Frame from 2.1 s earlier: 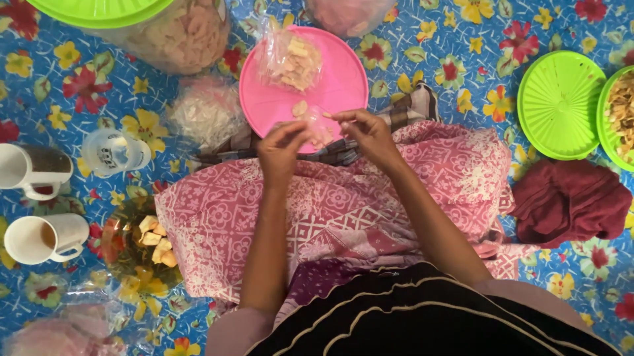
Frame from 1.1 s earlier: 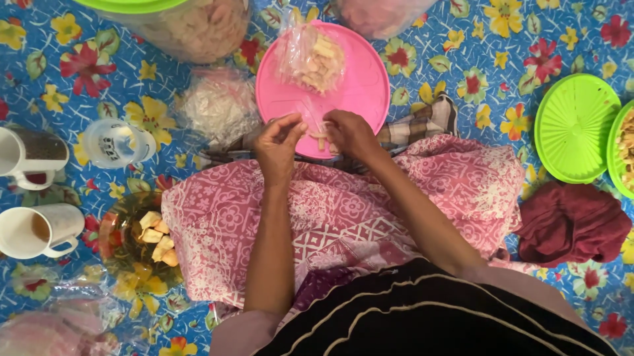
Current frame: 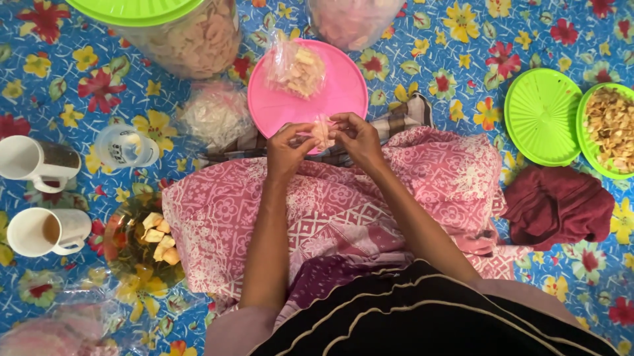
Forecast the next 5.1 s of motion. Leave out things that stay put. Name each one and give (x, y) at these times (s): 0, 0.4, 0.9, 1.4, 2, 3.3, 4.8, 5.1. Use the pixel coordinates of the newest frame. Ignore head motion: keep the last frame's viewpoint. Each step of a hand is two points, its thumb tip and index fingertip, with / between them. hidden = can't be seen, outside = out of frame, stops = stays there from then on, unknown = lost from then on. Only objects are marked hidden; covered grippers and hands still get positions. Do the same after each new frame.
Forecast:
small clear snack packet: (322, 132) (312, 134) (297, 120) (304, 126) (313, 125) (316, 131) (317, 135) (318, 142)
left hand: (323, 142)/(316, 126) (323, 141)/(312, 121) (304, 126)/(288, 105) (313, 130)/(298, 109) (315, 135)/(304, 111) (316, 135)/(306, 110) (317, 127)/(316, 122) (316, 133)/(314, 131)
right hand: (331, 134)/(332, 117) (336, 145)/(325, 120) (338, 131)/(332, 122) (328, 135)/(327, 124) (327, 126)/(329, 115) (320, 134)/(325, 119) (323, 133)/(323, 129) (326, 139)/(328, 138)

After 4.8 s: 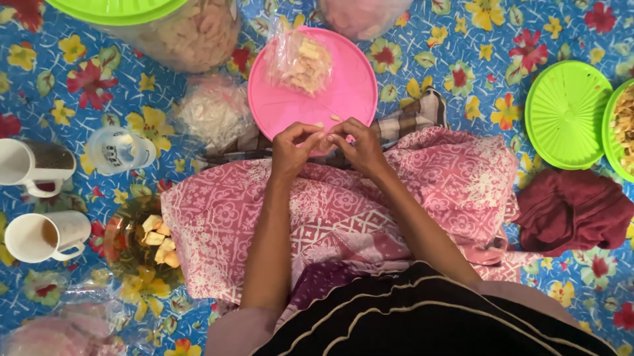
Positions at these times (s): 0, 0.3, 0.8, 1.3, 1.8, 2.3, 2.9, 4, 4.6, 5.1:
small clear snack packet: (323, 141) (324, 149) (333, 157) (337, 141) (318, 103) (310, 97) outside hidden hidden hidden
small clear snack packet: hidden hidden hidden hidden hidden hidden hidden (285, 51) (308, 82) (316, 127)
left hand: (323, 134)/(322, 129) (322, 140)/(320, 138) (325, 150)/(326, 148) (338, 133)/(338, 132) (317, 94)/(315, 94) (301, 88)/(302, 94) (272, 76)/(280, 70) (256, 78)/(257, 70) (305, 89)/(296, 69) (317, 118)/(314, 116)
right hand: (329, 139)/(329, 134) (333, 145)/(335, 144) (347, 159)/(348, 159) (341, 136)/(342, 131) (324, 97)/(325, 94) (323, 98)/(324, 95) outside (293, 49)/(286, 32) (323, 78)/(324, 70) (321, 119)/(321, 112)

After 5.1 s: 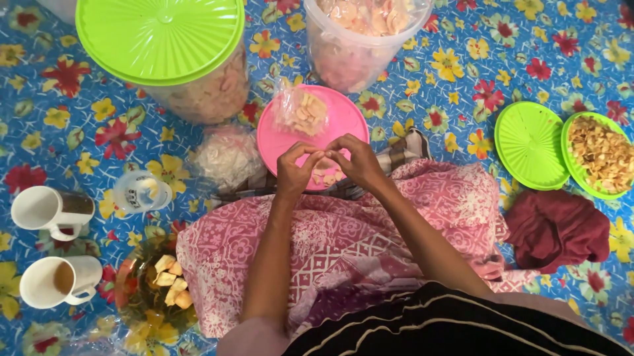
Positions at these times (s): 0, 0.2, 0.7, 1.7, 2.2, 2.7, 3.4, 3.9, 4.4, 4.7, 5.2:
small clear snack packet: (324, 161) (325, 167) (328, 167) (390, 11) hidden hidden hidden hidden hidden hidden hidden
small clear snack packet: hidden hidden hidden hidden (293, 109) (308, 109) (320, 168) (325, 172) (320, 148) (367, 19) (381, 23)
left hand: (325, 153)/(322, 152) (323, 156)/(322, 156) (321, 155)/(322, 160) (267, 123)/(270, 117) (267, 119)/(268, 115) (281, 123)/(277, 117) (320, 157)/(318, 157) (322, 162)/(321, 166) (292, 144)/(298, 135) (274, 137)/(279, 132) (265, 128)/(270, 123)
right hand: (327, 155)/(327, 149) (329, 160)/(330, 157) (337, 162)/(339, 160) outside (295, 116)/(293, 93) (322, 98)/(321, 94) (321, 163)/(320, 158) (333, 170)/(334, 168) (342, 147)/(340, 144) (397, 21)/(395, 23) (376, 24)/(389, 1)

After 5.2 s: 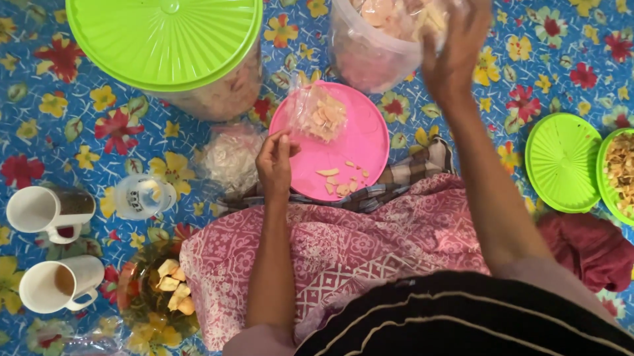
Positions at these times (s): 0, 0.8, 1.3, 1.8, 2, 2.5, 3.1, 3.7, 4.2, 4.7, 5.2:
small clear snack packet: hidden (315, 115) (362, 181) (394, 252) (398, 276) (403, 270) (407, 247) outside hidden hidden hidden
small clear snack packet: hidden hidden hidden hidden hidden hidden hidden hidden (301, 115) (322, 120) (379, 197)
left hand: (284, 138)/(289, 130) (291, 137)/(293, 133) (352, 175)/(343, 155) (386, 245)/(387, 240) (395, 268)/(395, 264) (401, 268)/(401, 269) (399, 236)/(398, 248) (305, 207)/(308, 195) (295, 129)/(286, 126) (314, 126)/(313, 119) (366, 197)/(368, 194)
right hand: (426, 24)/outside (323, 120)/(323, 113) (387, 170)/(386, 166) (407, 249)/(402, 230) (399, 265)/(397, 255) (405, 261)/(403, 259) (417, 240)/(416, 240) (465, 18)/(479, 1) (426, 159)/(424, 147) (438, 189)/(435, 177) (391, 207)/(392, 185)

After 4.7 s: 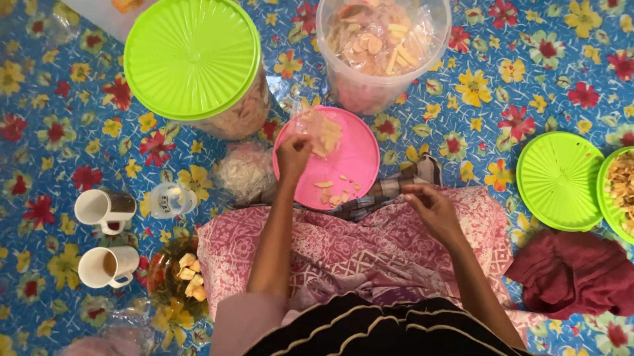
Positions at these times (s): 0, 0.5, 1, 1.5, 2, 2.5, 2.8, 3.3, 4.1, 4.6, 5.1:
small clear snack packet: (317, 140) (354, 207) (365, 230) (365, 225) (346, 205) (399, 24) hidden hidden hidden hidden hidden
small clear snack packet: hidden hidden hidden hidden hidden hidden hidden (310, 130) (318, 128) (364, 217) (337, 241)
left hand: (310, 146)/(309, 139) (342, 206)/(343, 203) (366, 230)/(362, 231) (354, 225)/(350, 229) (348, 218)/(345, 203) (299, 201)/(300, 196) (291, 174)/(292, 170) (315, 135)/(312, 136) (320, 142)/(321, 141) (356, 210)/(358, 206) (220, 253)/(221, 244)
right hand: (408, 201)/(407, 190) (365, 216)/(365, 196) (370, 229)/(373, 226) (381, 222)/(383, 219) (368, 198)/(368, 200) (420, 11)/(418, 13) (393, 83)/(389, 72) (407, 190)/(405, 184) (414, 215)/(410, 208) (377, 219)/(378, 203) (347, 237)/(349, 236)

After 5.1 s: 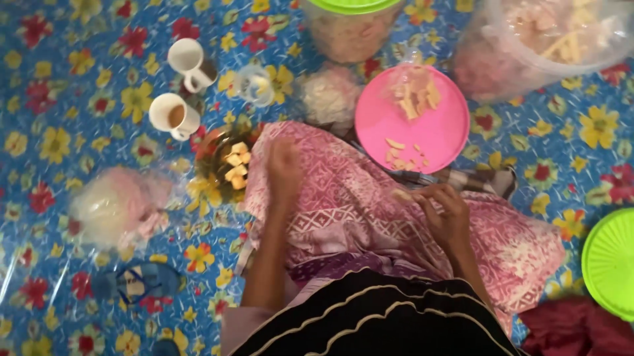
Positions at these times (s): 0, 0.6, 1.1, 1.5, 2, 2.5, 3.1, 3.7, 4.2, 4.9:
amber glass dish with food chunks: (230, 164) (231, 166) (205, 204) stops
small clear snack packet: (403, 196) (424, 196) (449, 171) (428, 194) (443, 202) (527, 57) hidden hidden hidden hidden
small clear snack packet: hidden hidden hidden hidden hidden hidden hidden (419, 83) (426, 98) (432, 161)
left hand: (289, 151)/(292, 144) (229, 191)/(225, 199) (154, 224)/(152, 220) (386, 174)/(388, 163) (448, 200)/(442, 196) (380, 157)/(380, 158) (382, 147)/(381, 146) (418, 92)/(412, 80) (419, 104)/(425, 97) (426, 149)/(429, 144)
right hand: (416, 197)/(418, 197) (436, 199)/(438, 196) (463, 182)/(459, 180) (441, 200)/(446, 200) (445, 207)/(449, 205) (552, 67)/(560, 69) (544, 89)/(551, 84) (474, 195)/(475, 187) (475, 195)/(476, 187) (450, 157)/(456, 151)

